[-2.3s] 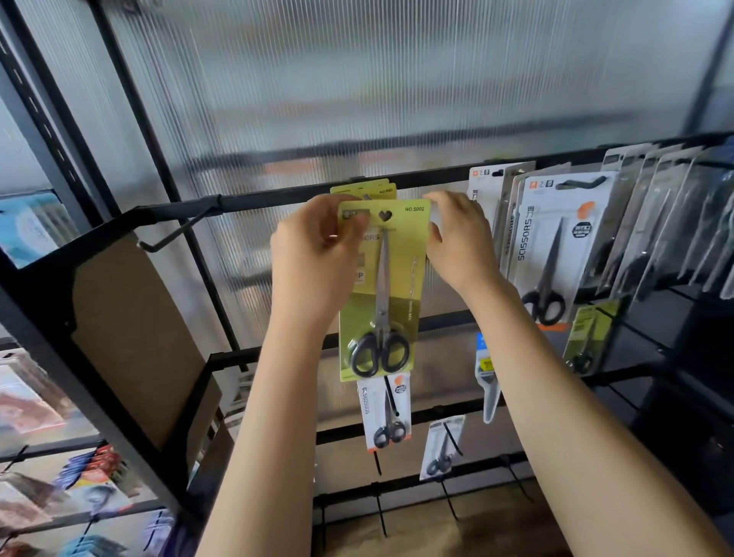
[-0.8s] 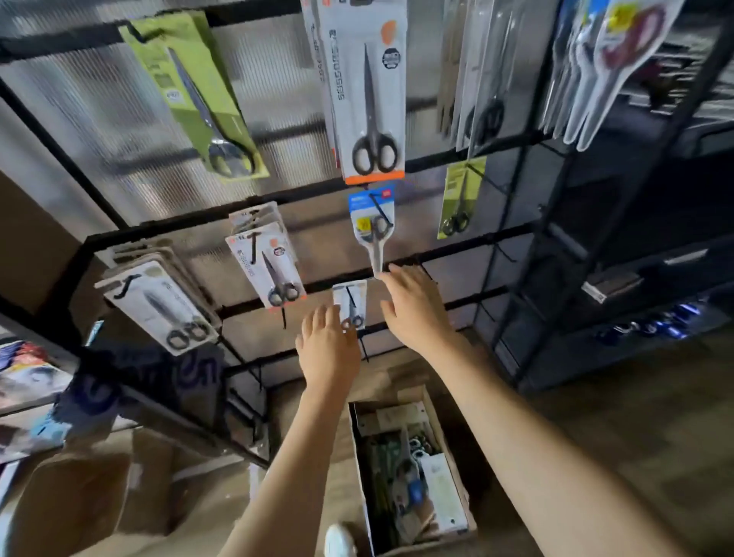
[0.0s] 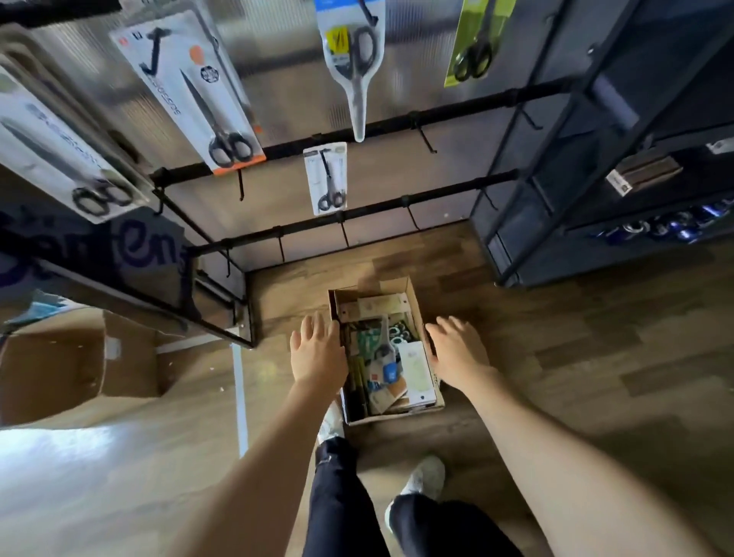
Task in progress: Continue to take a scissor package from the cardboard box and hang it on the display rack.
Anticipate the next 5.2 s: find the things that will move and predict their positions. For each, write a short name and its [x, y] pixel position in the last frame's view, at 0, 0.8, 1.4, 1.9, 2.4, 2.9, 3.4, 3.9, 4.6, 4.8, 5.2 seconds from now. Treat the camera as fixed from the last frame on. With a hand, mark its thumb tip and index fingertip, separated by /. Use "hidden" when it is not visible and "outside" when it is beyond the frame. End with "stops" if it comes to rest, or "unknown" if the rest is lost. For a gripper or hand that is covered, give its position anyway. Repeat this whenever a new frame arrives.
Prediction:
large green scissor package: [416, 372] [416, 372] [413, 366] [413, 367] [414, 367] [405, 354] [406, 327] [413, 290] [229, 70] outside outside
blue-topped scissor package: [385, 354] [385, 354] [385, 354] [389, 355] [391, 354] [381, 350] [327, 315] [275, 304] outside outside outside
left hand: [342, 342]/[334, 313] [358, 355]/[358, 342] [394, 376]/[388, 353] [400, 377]/[378, 350] [380, 370]/[374, 345] [361, 353]/[361, 347] [329, 332]/[315, 322] [268, 295]/[268, 286] outside outside unknown
right hand: [430, 348]/[427, 320] [405, 357]/[402, 342] [416, 374]/[418, 370] [412, 387]/[426, 369] [409, 390]/[425, 372] [429, 366]/[427, 364] [455, 330]/[444, 329] [445, 273]/[436, 270] outside outside unknown

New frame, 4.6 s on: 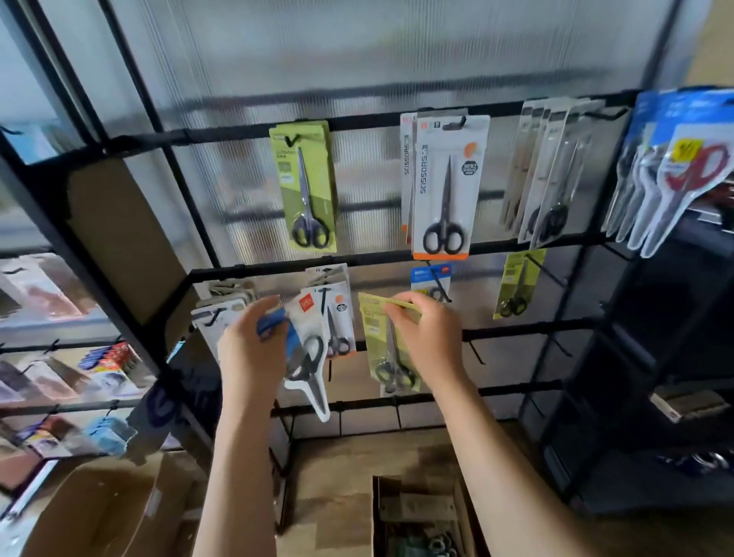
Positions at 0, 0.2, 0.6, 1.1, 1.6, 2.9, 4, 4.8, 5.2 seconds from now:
large green scissor package: [390, 345] [352, 300] [302, 208] [287, 208] [295, 192] stops
blue-topped scissor package: [300, 350] [272, 307] [237, 280] [235, 257] [241, 248] [429, 344] [426, 331] [424, 309] [424, 309]
left hand: [277, 323]/[278, 296] [251, 271]/[224, 249] [205, 216]/[187, 206] [203, 193]/[189, 181] [210, 187]/[197, 175] [431, 299]/[428, 289] [429, 292]/[431, 283] [410, 315]/[404, 300] [405, 404]/[403, 384]
right hand: [386, 301]/[390, 300] [352, 253]/[356, 253] [308, 147]/[310, 148] [300, 132]/[296, 139] [305, 133]/[308, 127] [472, 338]/[473, 330] [469, 336]/[470, 321] [455, 347]/[456, 334] [439, 431]/[442, 421]

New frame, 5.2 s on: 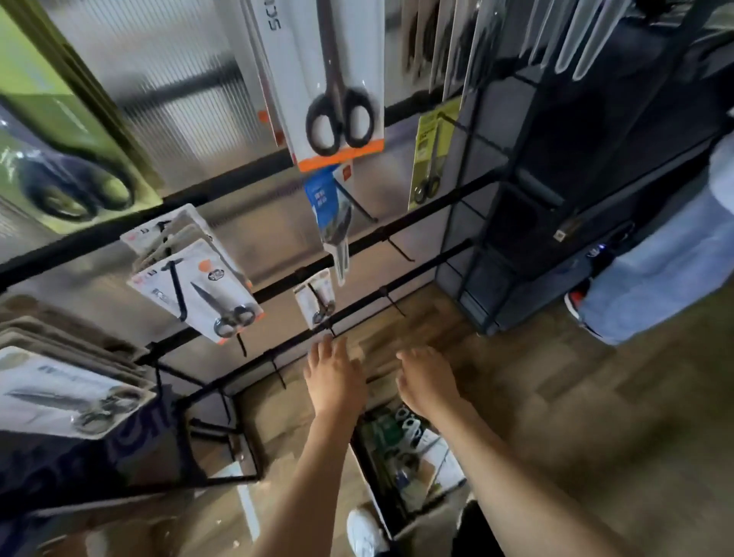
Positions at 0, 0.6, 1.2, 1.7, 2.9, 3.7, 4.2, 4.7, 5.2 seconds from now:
small green scissor package: hidden hidden hidden [383, 468] [391, 476] [416, 447] [418, 416] [390, 405] [419, 303]
blue-topped scissor package: hidden [407, 460] [407, 460] [407, 460] [405, 452] [438, 431] [464, 376] [447, 338] [490, 261]
left hand: [352, 357]/[341, 332] [406, 469]/[392, 443] [401, 501]/[394, 480] [405, 495]/[399, 481] [390, 454]/[394, 445] [395, 455]/[401, 436] [381, 443]/[383, 398] [361, 365]/[349, 359] [399, 269]/[409, 259]
right hand: [397, 366]/[395, 349] [484, 473]/[471, 451] [465, 486]/[457, 475] [421, 473]/[412, 460] [409, 461]/[403, 448] [448, 435]/[449, 433] [477, 383]/[474, 383] [448, 338]/[448, 338] [499, 241]/[493, 242]

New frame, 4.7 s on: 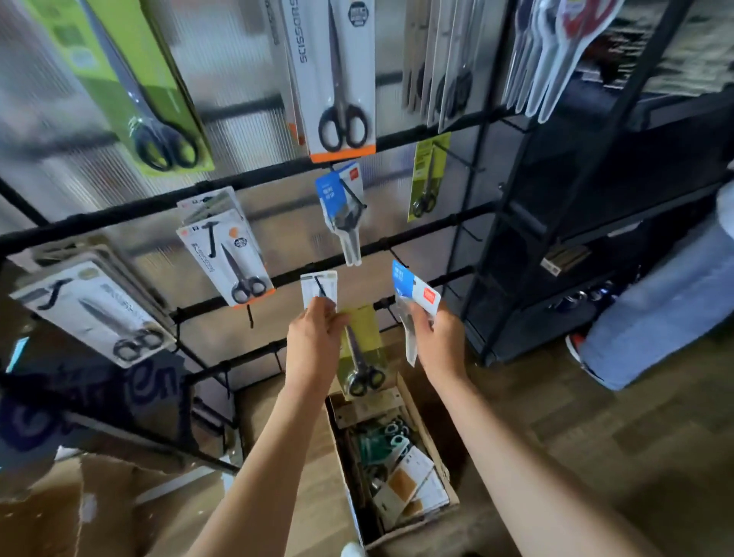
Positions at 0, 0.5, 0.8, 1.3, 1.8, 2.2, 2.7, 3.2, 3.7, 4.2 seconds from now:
small green scissor package: [359, 350] [396, 278] [457, 231] [479, 207] [454, 188] [452, 180] [444, 180] stops
blue-topped scissor package: [413, 304] [456, 250] [510, 197] [503, 195] [498, 190] [494, 187] [489, 169] [432, 228] [378, 249] [368, 241]
left hand: [340, 312]/[331, 307] [381, 247]/[391, 241] [448, 198]/[453, 194] [470, 171]/[470, 166] [447, 155]/[442, 156] [438, 151]/[428, 153] [422, 174]/[416, 174] [368, 240]/[365, 241] [335, 284]/[335, 287] [333, 296]/[329, 297]
right hand: [412, 302]/[416, 308] [463, 233]/[461, 237] [515, 195]/[511, 204] [509, 187]/[506, 193] [503, 187]/[500, 189] [497, 185]/[495, 186] [488, 166]/[483, 175] [436, 228]/[431, 222] [376, 225]/[375, 233] [365, 213]/[362, 220]

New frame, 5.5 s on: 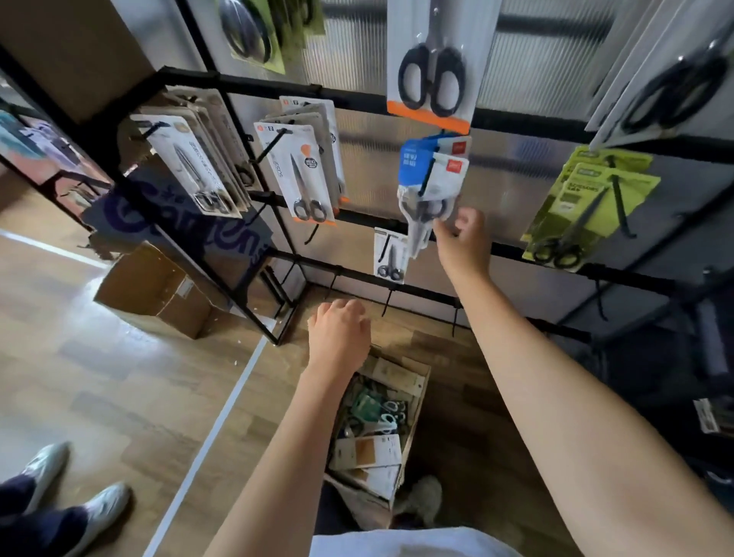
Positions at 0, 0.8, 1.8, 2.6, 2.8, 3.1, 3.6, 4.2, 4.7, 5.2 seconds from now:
blue-topped scissor package: [358, 427] [358, 427] [358, 427] [358, 427] [355, 428] [354, 429] [361, 421] [369, 381] [393, 339] [439, 302]
white scissor package with orange back label: [366, 451] [366, 451] [366, 451] [351, 460] [341, 465] [329, 465] [342, 464] [349, 420] [332, 386] [325, 370]
left hand: [363, 313]/[361, 304] [314, 461]/[313, 440] [352, 457]/[350, 436] [343, 452]/[341, 432] [333, 453]/[335, 438] [322, 437]/[328, 425] [337, 436]/[339, 437] [347, 398]/[351, 393] [332, 350]/[333, 349] [333, 298]/[321, 310]
right hand: [438, 216]/[455, 211] [401, 455]/[409, 429] [391, 431]/[384, 415] [367, 426]/[372, 414] [359, 432]/[370, 420] [358, 438]/[365, 424] [370, 433]/[372, 419] [376, 397]/[373, 393] [384, 347]/[387, 347] [432, 305]/[436, 296]

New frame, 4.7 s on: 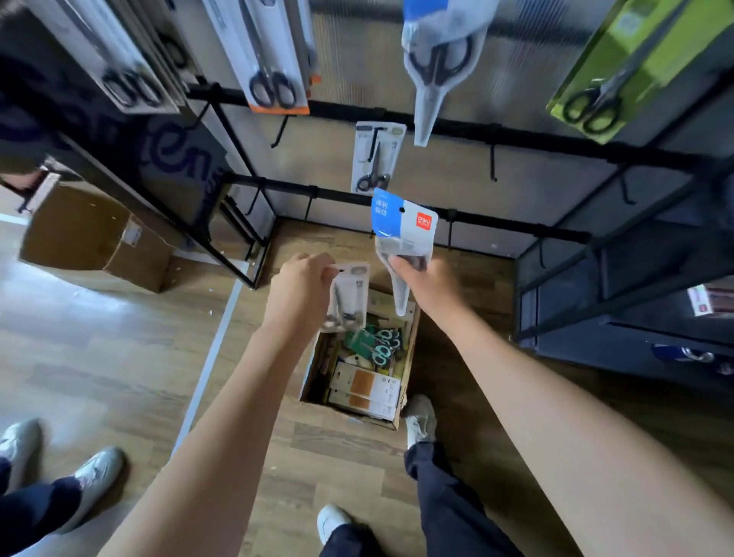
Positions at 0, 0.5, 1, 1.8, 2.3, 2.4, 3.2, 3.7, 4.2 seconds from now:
blue-topped scissor package: [403, 243] [475, 174] [519, 184] [446, 85] [442, 72] [446, 57] [441, 28] stops
white scissor package with orange back label: [345, 299] [359, 248] [403, 241] [333, 164] [308, 117] [310, 118] [322, 164] [296, 210] [363, 188]
left hand: [329, 264]/[329, 265] [334, 173]/[318, 194] [357, 172]/[336, 179] [304, 126]/[302, 128] [307, 95]/[304, 98] [311, 94]/[309, 96] [319, 135]/[319, 139] [311, 193]/[313, 192] [365, 171]/[365, 177]
right hand: [392, 255]/[393, 256] [466, 178]/[466, 169] [540, 134]/[522, 149] [447, 19]/[433, 27] [443, 8]/[430, 27] outside/[434, 20] [460, 109]/[468, 110] [444, 197]/[459, 188] [429, 309]/[444, 295]

